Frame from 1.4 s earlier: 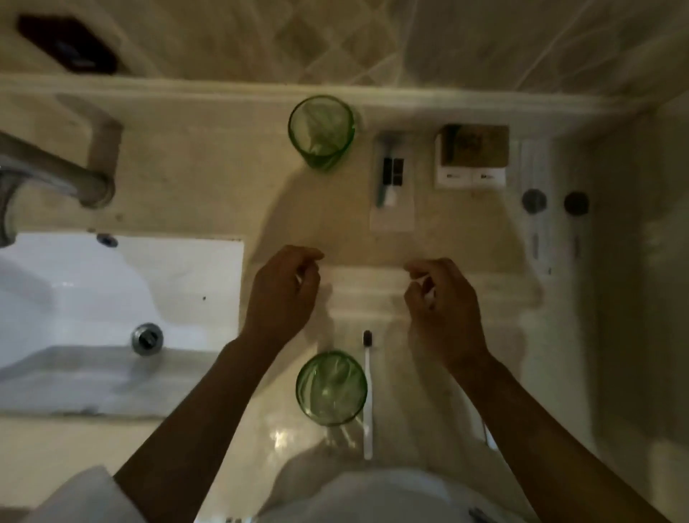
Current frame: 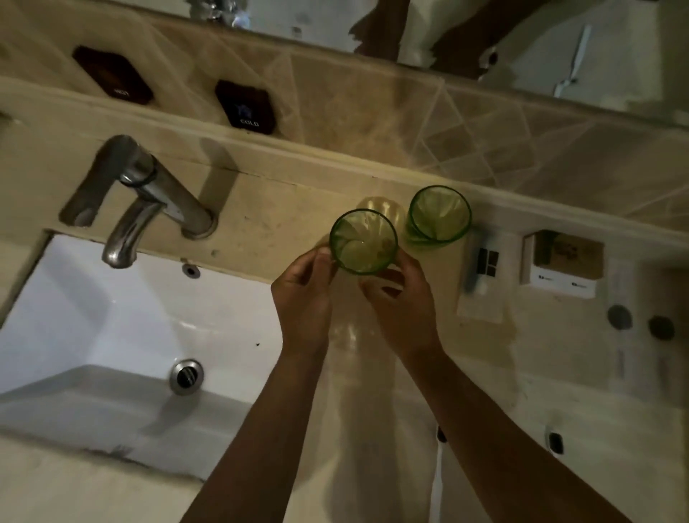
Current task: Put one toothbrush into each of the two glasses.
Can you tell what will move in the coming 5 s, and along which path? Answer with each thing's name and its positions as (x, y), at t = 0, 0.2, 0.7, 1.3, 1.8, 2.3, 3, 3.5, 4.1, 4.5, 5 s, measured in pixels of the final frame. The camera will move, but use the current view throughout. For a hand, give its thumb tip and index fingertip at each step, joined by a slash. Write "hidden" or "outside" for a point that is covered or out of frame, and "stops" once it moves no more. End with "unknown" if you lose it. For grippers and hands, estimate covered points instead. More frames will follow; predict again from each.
green glass: (363, 243) (355, 227) (344, 209) (344, 199) stops
white toothbrush with black bristles: hidden hidden hidden hidden hidden hidden outside outside (563, 410) (522, 260) (510, 201)
left hand: (325, 253)/(330, 246) (320, 242)/(327, 233) (309, 230)/(312, 222) (318, 246)/(318, 222) (321, 245)/(319, 218) (331, 284)/(335, 265) (411, 437)/(395, 377) (405, 433)/(402, 375) (396, 404)/(401, 372) (323, 300)/(311, 296) (312, 243)/(294, 239)
right hand: (361, 274)/(380, 243) (356, 259)/(373, 230) (349, 250)/(368, 218) (352, 258)/(366, 221) (351, 253)/(365, 217) (366, 288)/(376, 254) (562, 510)/(576, 497) (555, 506)/(558, 516) (528, 378)/(542, 394) (508, 247)/(512, 258) (509, 198)/(501, 209)

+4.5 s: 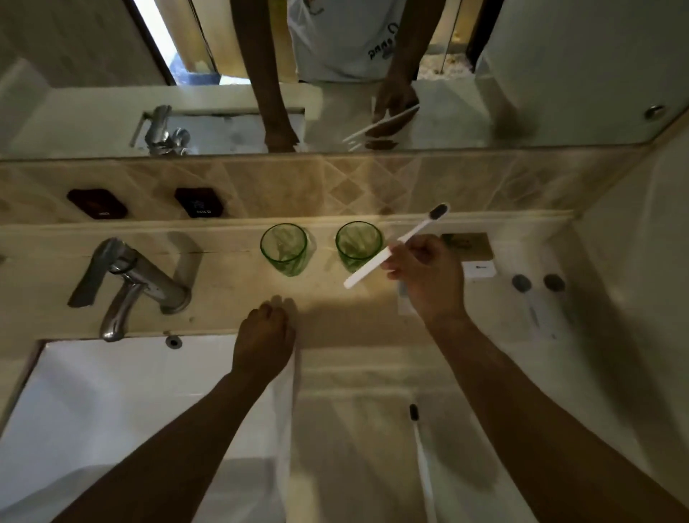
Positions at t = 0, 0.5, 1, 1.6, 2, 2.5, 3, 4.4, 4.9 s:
white toothbrush with black bristles: (396, 246) (389, 216) (376, 225) stops
white toothbrush with black bristles: (423, 468) (423, 468) (423, 468) (423, 468) (423, 468) (426, 483) (351, 320) (306, 230) (306, 230)
left hand: (288, 330)/(279, 332) (272, 291)/(257, 292) (270, 288)/(260, 297) (271, 288)/(260, 297) (272, 287)/(259, 295) (270, 286)/(258, 292) (271, 287)/(255, 265) stops
right hand: (394, 244)/(399, 250) (391, 214)/(390, 224) (373, 225)/(377, 232) (372, 226)/(376, 229) (388, 238)/(389, 242) (415, 455)/(425, 447) (342, 310)/(344, 315) (301, 222)/(302, 234) (303, 224)/(302, 233)

